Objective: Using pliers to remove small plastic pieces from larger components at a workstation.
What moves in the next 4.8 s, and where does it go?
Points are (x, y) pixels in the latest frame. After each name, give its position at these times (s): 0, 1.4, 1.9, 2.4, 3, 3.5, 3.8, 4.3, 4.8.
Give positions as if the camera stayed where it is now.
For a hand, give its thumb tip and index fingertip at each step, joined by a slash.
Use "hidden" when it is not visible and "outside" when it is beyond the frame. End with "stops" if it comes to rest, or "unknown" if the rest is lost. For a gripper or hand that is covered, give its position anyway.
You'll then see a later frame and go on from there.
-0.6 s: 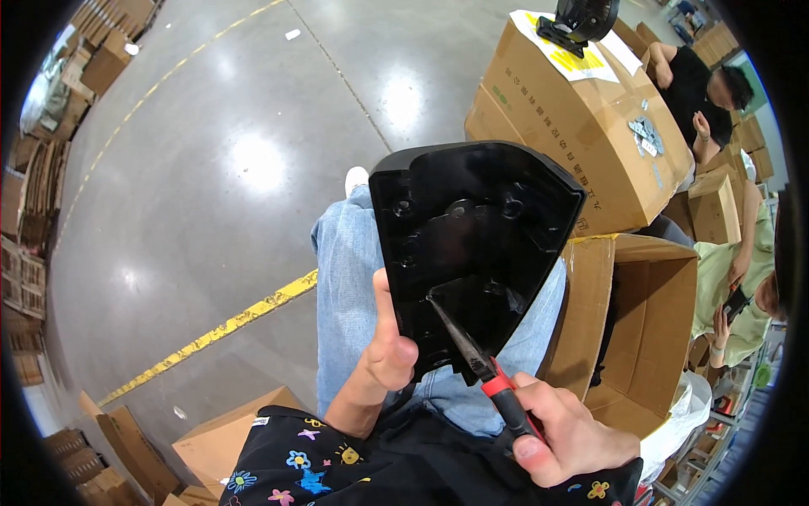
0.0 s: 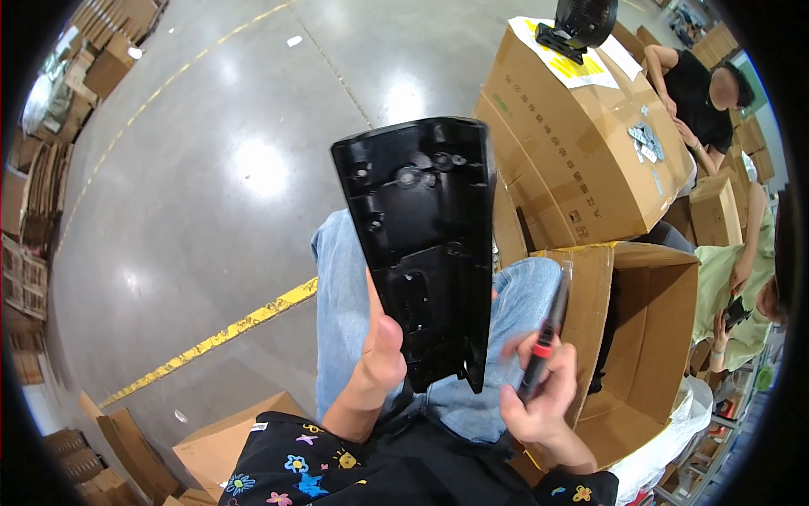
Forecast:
red and black needle-nose pliers: (544, 345) (686, 224) (583, 342) (540, 352) (500, 360) (489, 319) (480, 289) (460, 230) (483, 233)
long black plastic cover: (427, 253) (692, 118) stops
long black plastic cover: hidden hidden hidden (495, 323) (516, 338) (610, 310) (558, 259) (401, 134) (401, 116)
right hand: (499, 391)/(534, 371) (671, 209)/(683, 215) (579, 346)/(584, 348) (462, 347)/(473, 344) (495, 356)/(506, 356) (592, 338)/(600, 334) (606, 267)/(606, 252) (465, 241)/(466, 226) (459, 250)/(464, 240)

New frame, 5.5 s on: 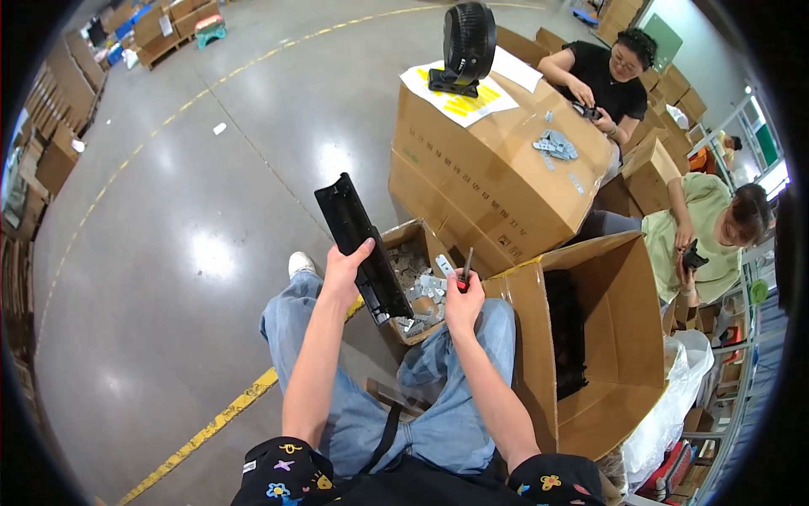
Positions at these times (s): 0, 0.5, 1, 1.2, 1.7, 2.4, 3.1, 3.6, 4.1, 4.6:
red and black needle-nose pliers: (464, 278) (465, 322) (473, 341) (471, 340) (447, 383) (422, 392) (425, 398) (426, 404) (440, 371) (423, 345)
long black plastic cover: (362, 250) (384, 320) (382, 345) (376, 332) (370, 317) (382, 321) (377, 324) (374, 329) (367, 326) (353, 315)
small metal plate: (445, 266) (420, 307) (426, 345) hidden hidden hidden hidden hidden hidden hidden
left hand: (375, 240)/(373, 234) (404, 321)/(395, 302) (415, 360)/(430, 341) (408, 343)/(416, 326) (384, 322)/(382, 312) (393, 342)/(390, 334) (388, 351)/(383, 344) (390, 353)/(384, 345) (375, 352)/(365, 339) (359, 341)/(349, 333)
right hand: (451, 273)/(454, 276) (437, 316)/(443, 312) (440, 353)/(443, 344) (440, 351)/(449, 317) (475, 421)/(450, 399) (426, 471)/(434, 420) (436, 461)/(442, 411) (471, 444)/(410, 408) (457, 391)/(436, 351) (461, 361)/(423, 335)

